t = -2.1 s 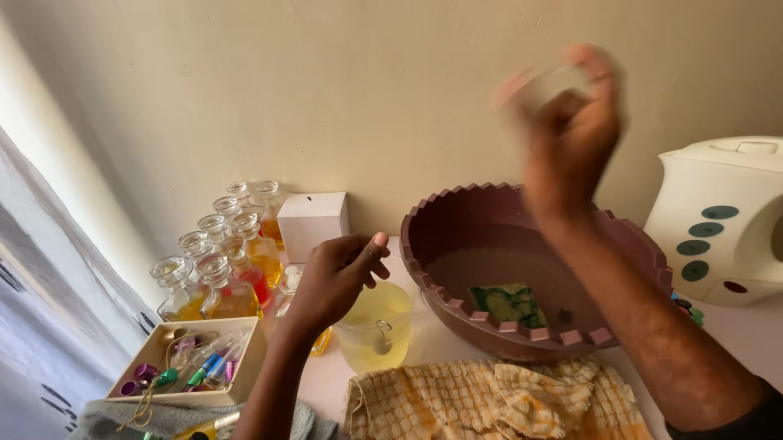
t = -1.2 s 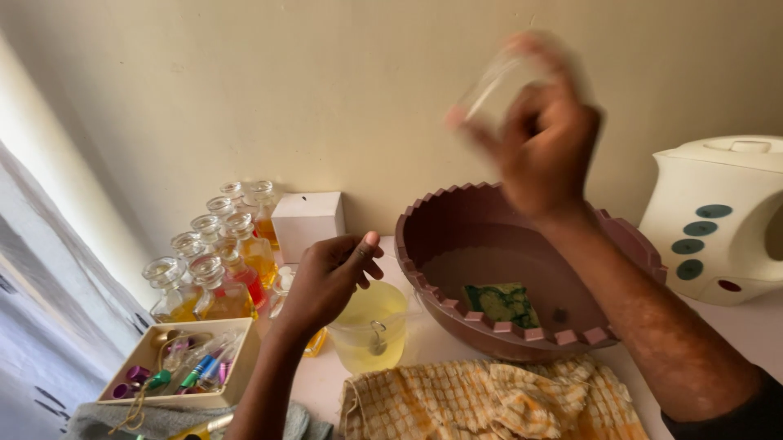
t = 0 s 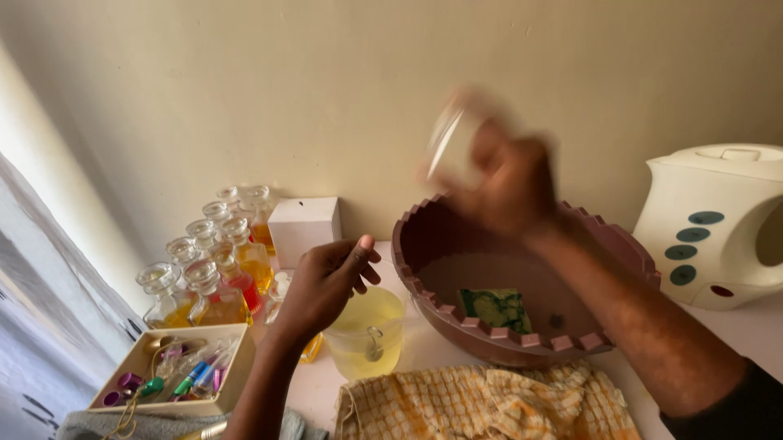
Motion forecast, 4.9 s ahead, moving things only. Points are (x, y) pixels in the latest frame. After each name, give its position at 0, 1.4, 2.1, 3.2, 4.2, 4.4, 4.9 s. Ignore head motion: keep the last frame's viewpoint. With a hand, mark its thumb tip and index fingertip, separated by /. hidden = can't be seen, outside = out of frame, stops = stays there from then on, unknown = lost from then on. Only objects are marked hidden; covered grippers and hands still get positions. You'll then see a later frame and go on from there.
small clear glass vial: (444, 137) (473, 104) (439, 142) (396, 219) (442, 136) (397, 251) (419, 195)
left hand: (370, 238)/(380, 270) (371, 235)/(381, 267) (371, 236)/(380, 267) (363, 231)/(379, 265) (353, 229)/(379, 266) (353, 229)/(377, 269) (373, 235)/(382, 266)
right hand: (432, 170)/(457, 122) (450, 129)/(493, 82) (419, 165)/(477, 171) (387, 241)/(395, 193) (434, 171)/(487, 176) (405, 269)/(389, 231) (412, 227)/(419, 171)

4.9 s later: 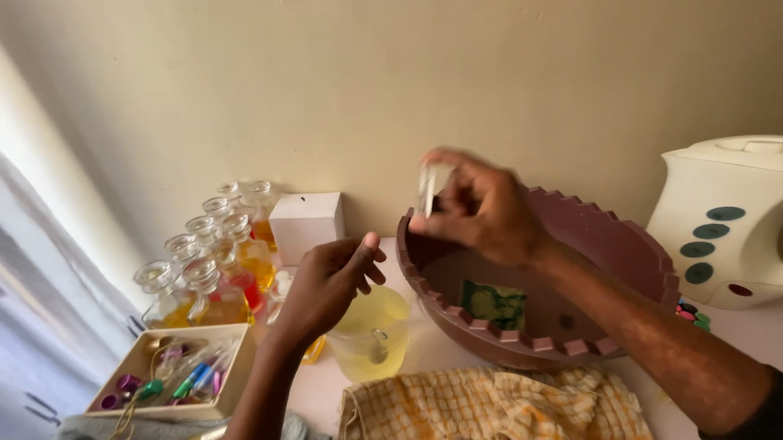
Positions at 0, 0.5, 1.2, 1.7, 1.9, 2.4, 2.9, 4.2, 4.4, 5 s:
small clear glass vial: (426, 191) (400, 251) (371, 279) (352, 315) (351, 314) (353, 265) (372, 240) (382, 204) (399, 166) (390, 210)
left hand: (378, 233)/(386, 265) (377, 266)/(379, 250) (359, 227)/(369, 245) (343, 216)/(369, 249) (343, 217)/(370, 249) (340, 214)/(371, 238) (379, 240)/(383, 273) (357, 221)/(380, 250) (353, 226)/(384, 254) (348, 222)/(385, 253)
right hand: (418, 225)/(426, 166) (397, 260)/(376, 249) (374, 289)/(386, 280) (359, 325)/(361, 307) (356, 325)/(357, 300) (347, 281)/(350, 263) (369, 256)/(361, 236) (396, 218)/(377, 168) (398, 202)/(433, 193) (398, 231)/(442, 243)

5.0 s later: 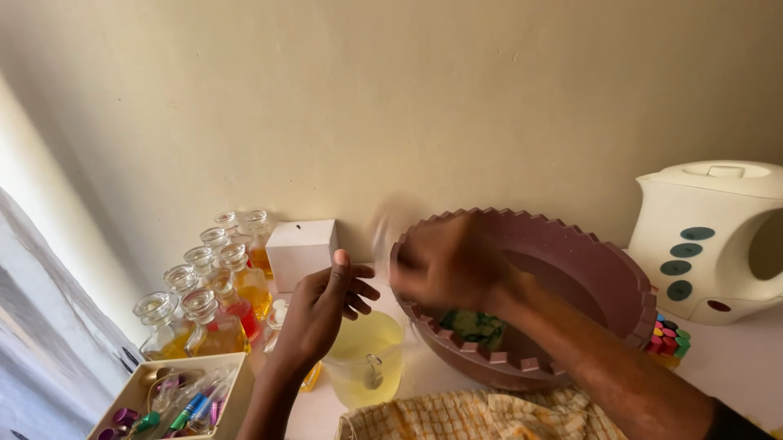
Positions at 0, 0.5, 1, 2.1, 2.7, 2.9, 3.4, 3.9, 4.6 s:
small clear glass vial: (382, 241) (461, 134) (386, 236) (456, 133) (411, 159) (377, 271) (391, 209) (373, 288) (346, 310)
left hand: (343, 252)/(379, 280) (341, 251)/(379, 281) (343, 255)/(381, 284) (341, 253)/(381, 282) (339, 252)/(379, 281) (340, 252)/(377, 289) (343, 251)/(376, 281) (382, 289)/(379, 306) (361, 318)/(357, 308)
right hand: (389, 260)/(431, 270) (441, 146)/(481, 117) (394, 250)/(384, 206) (430, 153)/(475, 118) (402, 190)/(462, 203) (399, 273)/(359, 253) (394, 237)/(427, 230) (383, 318)/(361, 256) (390, 295)/(387, 274)

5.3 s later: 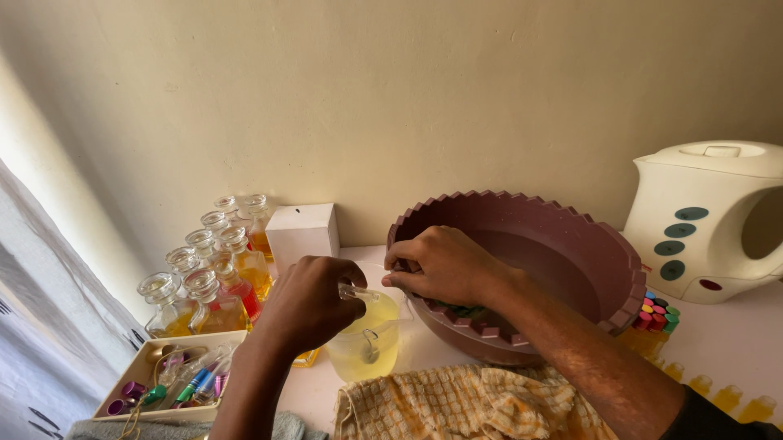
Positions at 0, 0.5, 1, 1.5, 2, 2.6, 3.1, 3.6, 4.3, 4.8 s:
small clear glass vial: (360, 295) (367, 314) (373, 330) (368, 297) (368, 268) (403, 150) (367, 247) (413, 144) (375, 246) (476, 94)
left hand: (355, 306)/(363, 294) (361, 319)/(369, 317) (368, 325)/(367, 310) (377, 303)/(374, 293) (382, 265)/(373, 256) (344, 230)/(359, 249) (375, 258)/(374, 259) (359, 239)/(371, 252) (337, 231)/(373, 257) (337, 225)/(373, 253)
right hand: (383, 278)/(392, 272) (386, 278)/(392, 277) (385, 276)/(391, 277) (385, 285)/(375, 251) (377, 299)/(350, 237) (386, 178)/(418, 112) (370, 274)/(357, 219) (400, 167)/(433, 118) (391, 245)/(357, 227) (451, 111)/(503, 80)

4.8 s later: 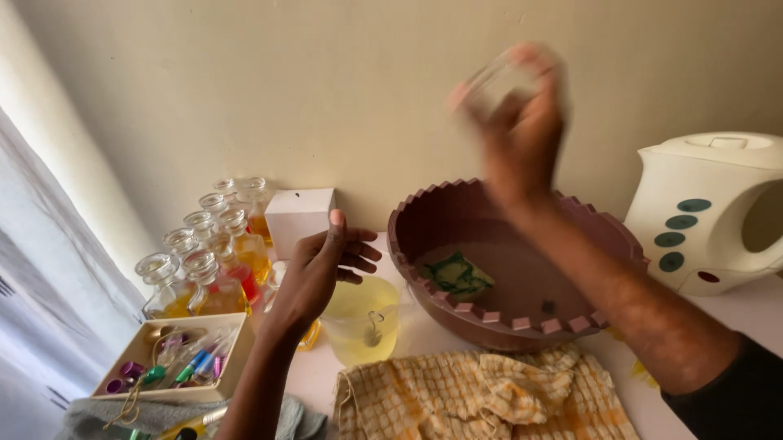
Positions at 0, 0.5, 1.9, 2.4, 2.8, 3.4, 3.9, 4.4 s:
small clear glass vial: (487, 76) (404, 192) (368, 239) (425, 133) (383, 236) (377, 238) (360, 256) (405, 238)
left hand: (341, 208)/(375, 238) (341, 209)/(377, 239) (327, 206)/(378, 245) (324, 204)/(370, 234) (326, 206)/(371, 238) (325, 207)/(371, 239) (373, 257)/(378, 239) (332, 276)/(337, 290)
right hand: (460, 93)/(516, 61) (405, 213)/(409, 158) (371, 255)/(384, 227) (408, 152)/(445, 108) (392, 250)/(401, 236) (376, 254)/(406, 243) (362, 288)/(347, 222) (469, 231)/(466, 218)

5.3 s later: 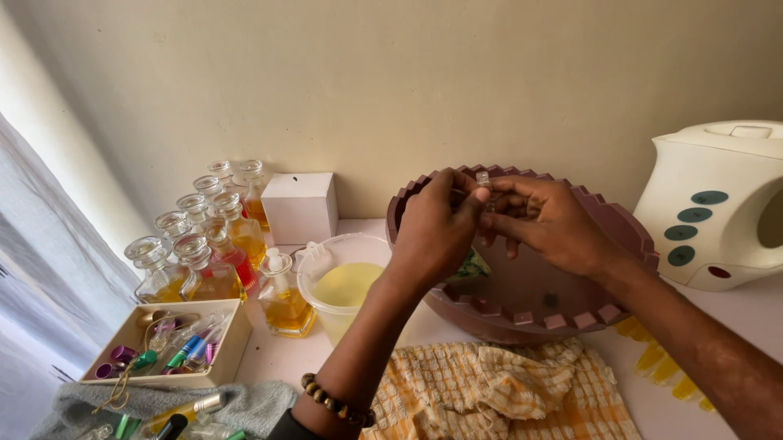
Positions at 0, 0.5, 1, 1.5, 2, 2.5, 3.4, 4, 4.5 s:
small clear glass vial: (483, 196) (524, 282) (511, 273) (535, 209) (519, 229) (502, 245) (492, 225) (556, 169) (598, 149)
left hand: (486, 191)/(477, 193) (502, 255)/(486, 262) (501, 256)/(487, 264) (503, 260)/(479, 274) (493, 265)/(489, 253) (497, 262)/(493, 254) (495, 242)/(479, 248) (509, 253)/(487, 264) (507, 257)/(487, 266)
right hand: (483, 220)/(473, 190) (529, 293)/(523, 275) (505, 277)/(511, 274) (526, 218)/(534, 209) (518, 235)/(511, 204) (504, 235)/(495, 228) (499, 245)/(490, 195) (542, 197)/(598, 206) (577, 171)/(622, 197)

